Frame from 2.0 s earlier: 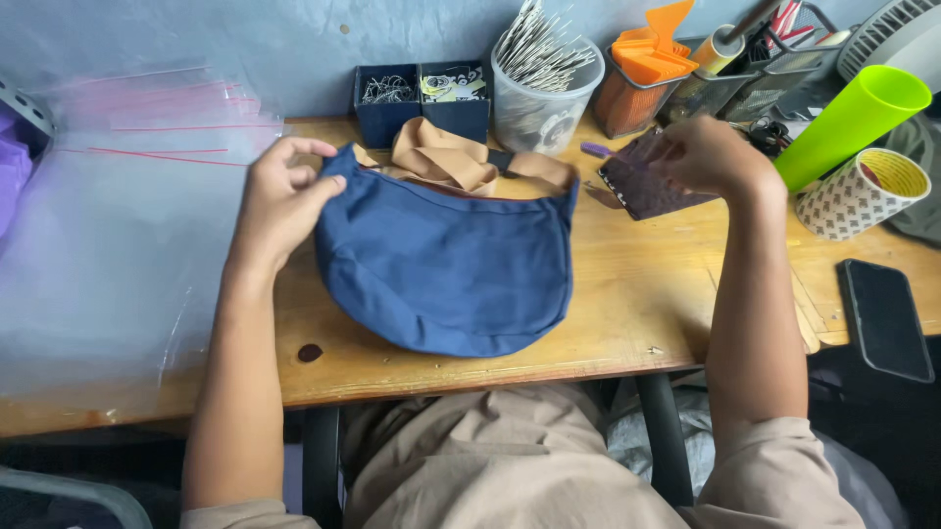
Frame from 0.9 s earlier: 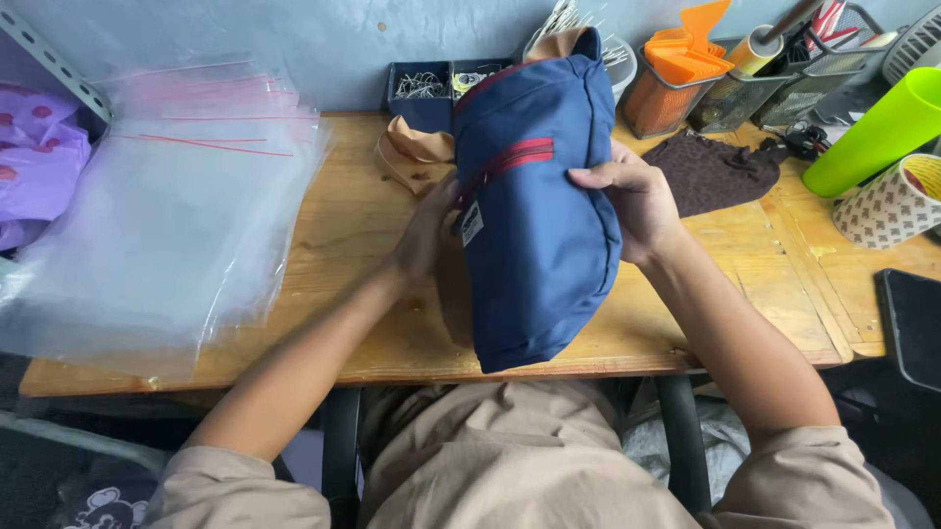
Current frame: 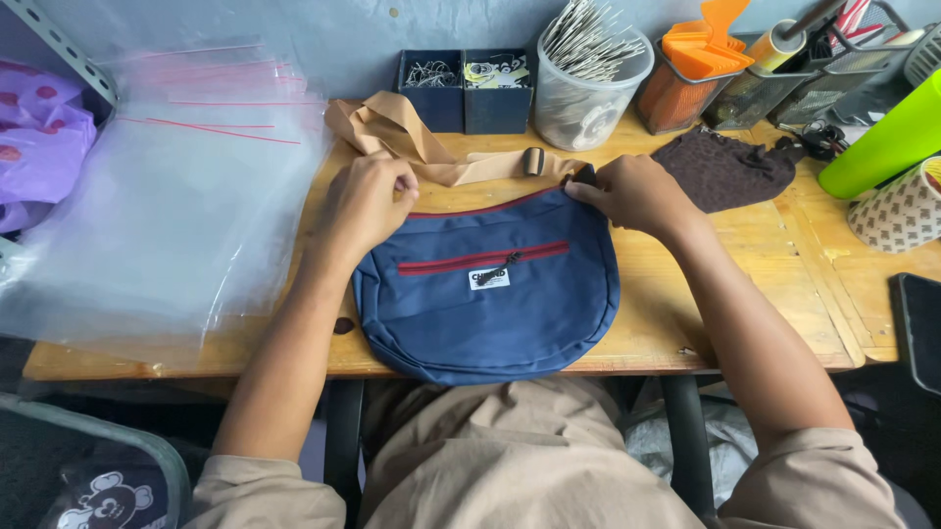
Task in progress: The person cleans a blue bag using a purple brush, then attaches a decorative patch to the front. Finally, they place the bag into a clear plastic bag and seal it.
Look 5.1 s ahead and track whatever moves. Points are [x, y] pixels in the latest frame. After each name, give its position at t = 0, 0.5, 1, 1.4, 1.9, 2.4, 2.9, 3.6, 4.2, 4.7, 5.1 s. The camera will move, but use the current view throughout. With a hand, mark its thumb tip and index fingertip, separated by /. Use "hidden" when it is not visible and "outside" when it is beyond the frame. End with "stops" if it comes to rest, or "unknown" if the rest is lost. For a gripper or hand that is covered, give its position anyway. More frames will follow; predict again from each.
blue shoulder bag with red zippers and tan strap: [488, 287] [484, 299] [489, 325] [488, 326] [491, 314] [488, 302] [481, 280] [480, 278] [484, 279] stops
left hand: [412, 196]/[411, 194] [368, 186]/[351, 159] [359, 184]/[338, 168] [384, 165]/[356, 153] [241, 136]/[215, 128] [225, 146]/[239, 148] [219, 146]/[248, 138] [225, 144]/[264, 140] [259, 154]/[270, 154] [389, 164]/[402, 155] [419, 183]/[445, 129]
right hand: [574, 190]/[595, 195] [546, 187]/[551, 163] [544, 200]/[545, 179] [541, 207]/[530, 175] [614, 159]/[611, 153] [627, 172]/[599, 171] [627, 169]/[592, 160] [633, 150]/[597, 145] [616, 167]/[609, 168] [571, 187]/[577, 164] [557, 185]/[556, 176]

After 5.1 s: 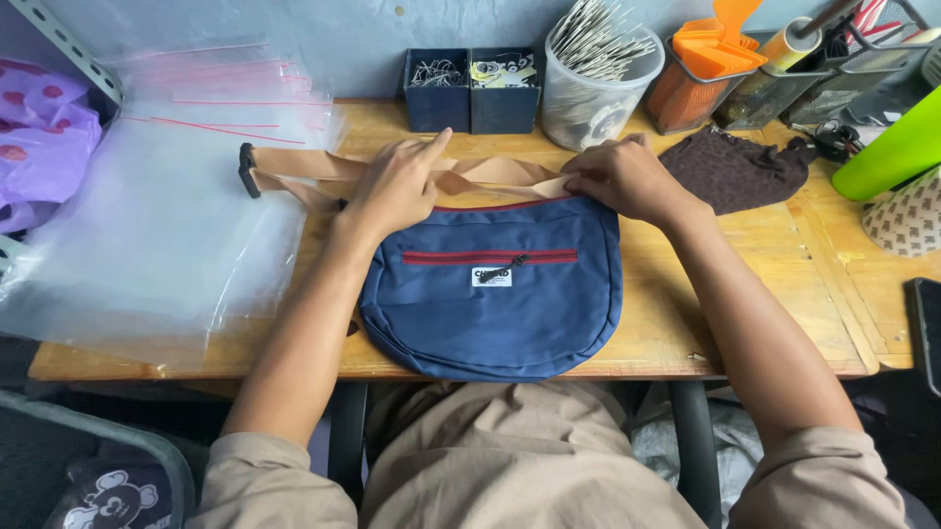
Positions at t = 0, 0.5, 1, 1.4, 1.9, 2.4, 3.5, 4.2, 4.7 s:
left hand: [425, 184]/[451, 129] [432, 172]/[431, 177] [452, 207]/[435, 182] [459, 213]/[450, 195] [440, 210]/[428, 206] [401, 190]/[382, 192] [413, 197]/[403, 194] [411, 187]/[416, 177] [408, 165]/[406, 165]
right hand: [565, 187]/[564, 177] [545, 201]/[544, 185] [521, 181]/[513, 176] [439, 197]/[401, 167] [453, 161]/[408, 168] [495, 178]/[506, 170] [525, 189]/[530, 175] [533, 182]/[529, 174] [533, 159]/[537, 151]

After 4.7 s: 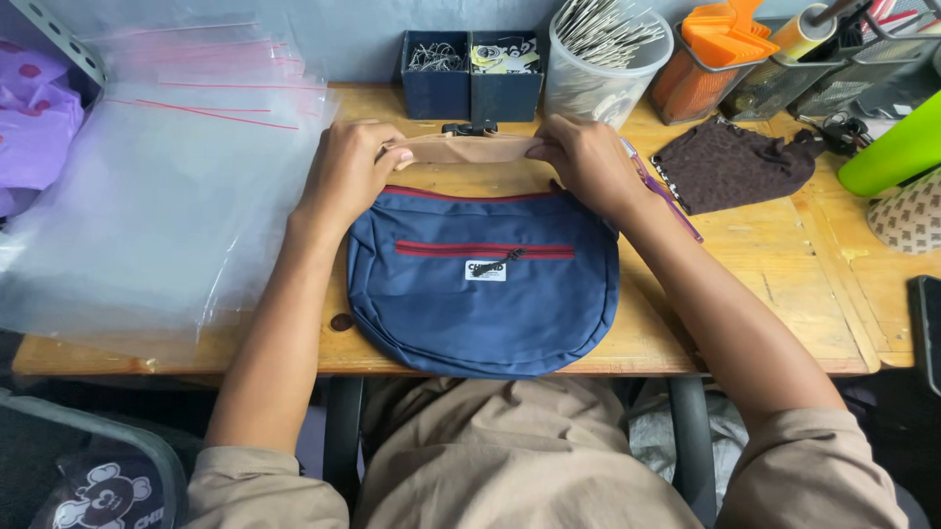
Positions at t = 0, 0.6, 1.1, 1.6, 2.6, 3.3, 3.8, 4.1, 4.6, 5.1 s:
left hand: [406, 155]/[405, 155] [397, 170]/[393, 180] [416, 173]/[428, 174] [414, 176]/[434, 154] [468, 213]/[457, 201] [478, 195]/[466, 187] [482, 185]/[466, 178] [480, 185]/[464, 177] [448, 202]/[434, 196] [444, 176]/[436, 192]
right hand: [535, 150]/[540, 141] [531, 177]/[531, 165] [537, 170]/[544, 160] [541, 172]/[540, 157] [515, 184]/[516, 174] [518, 181]/[521, 174] [526, 179]/[523, 190] [517, 213]/[530, 228] [519, 200]/[510, 205] [514, 197]/[515, 197]

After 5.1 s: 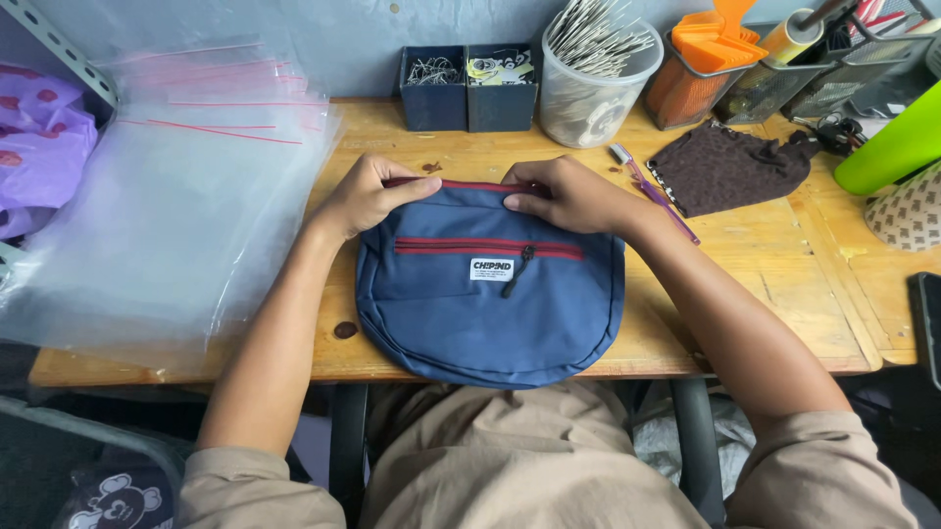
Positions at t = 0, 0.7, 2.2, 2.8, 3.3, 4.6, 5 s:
blue shoulder bag with red zippers and tan strap: [490, 281] [485, 274] [472, 255] [477, 278] [474, 263] [454, 249] [453, 255]
left hand: [442, 184]/[434, 200] [431, 164]/[417, 190] [422, 161]/[413, 175] [461, 232]/[448, 224] [478, 207]/[486, 199] [474, 214]/[459, 174] [488, 200]/[486, 163]
right hand: [510, 203]/[511, 203] [535, 201]/[534, 210] [509, 187]/[506, 166] [494, 218]/[493, 206] [483, 191]/[475, 186] [457, 138]/[459, 121] [436, 77]/[443, 75]

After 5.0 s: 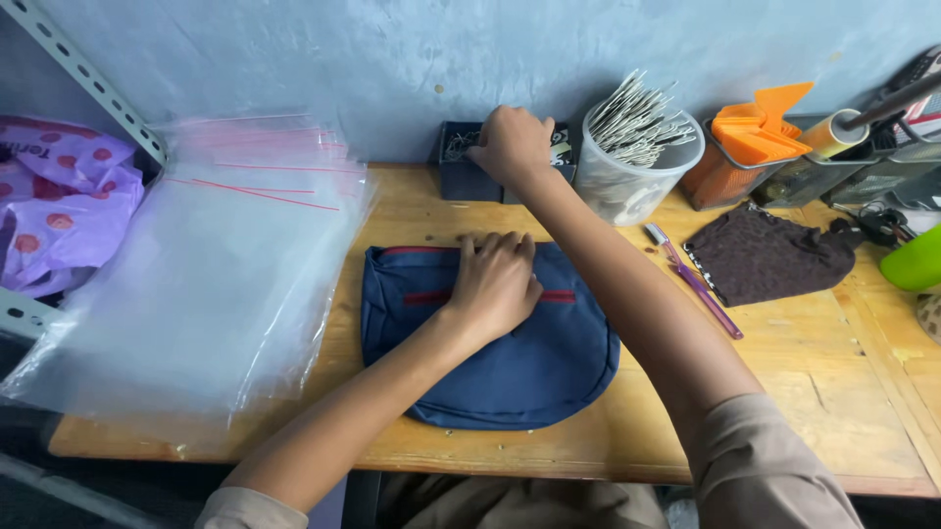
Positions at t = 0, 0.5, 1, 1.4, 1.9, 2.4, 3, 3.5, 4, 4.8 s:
small black zipper pull cord: hidden [490, 124] [605, 214] [594, 234] [594, 232] [588, 248] [598, 250] [596, 248] [588, 249] [597, 247]
left hand: [527, 280]/[525, 241] [545, 275]/[546, 240] [589, 256]/[591, 247] [583, 262]/[578, 251] [564, 253]/[583, 245] [575, 250]/[575, 263] [588, 255]/[595, 250] [582, 247]/[582, 255] [577, 257]/[577, 251] [578, 249]/[587, 249]
right hand: [478, 152]/[485, 150] [489, 82]/[496, 101] [600, 196]/[602, 205] [599, 246]/[606, 240] [595, 258]/[592, 249] [600, 266]/[592, 262] [597, 258]/[594, 249] [599, 259]/[594, 247] [598, 261]/[594, 248] [621, 243]/[597, 216]

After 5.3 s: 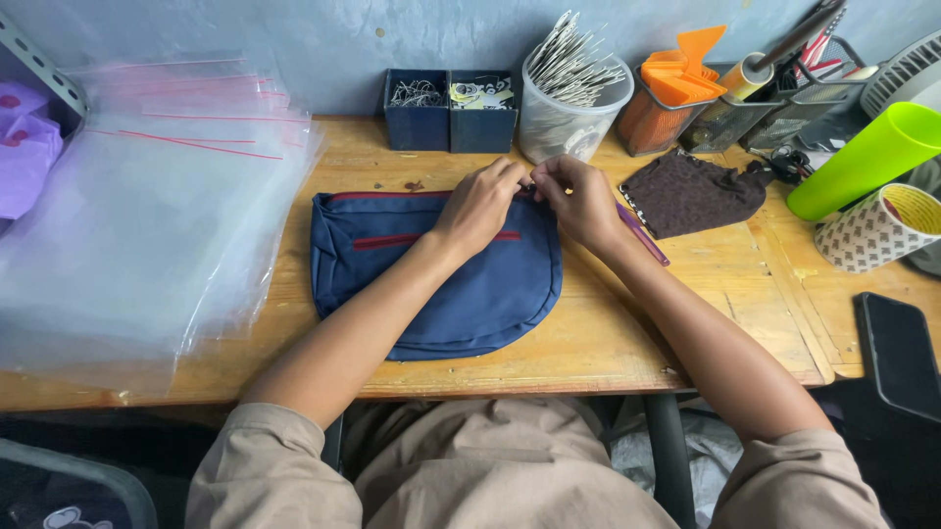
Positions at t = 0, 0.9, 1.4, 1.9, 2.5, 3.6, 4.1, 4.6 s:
small black zipper pull cord: [529, 185] [523, 185] [518, 182] [504, 180] [510, 184] [531, 184] stops
left hand: [516, 185]/[524, 186] [516, 184]/[525, 185] [511, 173]/[521, 170] [476, 144]/[474, 121] [511, 192]/[515, 191] [538, 193]/[545, 178] [538, 191]/[542, 182] [538, 192]/[539, 188]
right hand: [538, 177]/[534, 176] [530, 185]/[528, 184] [522, 190]/[521, 185] [523, 190]/[523, 187] [527, 189]/[525, 184] [545, 183]/[543, 181] stops

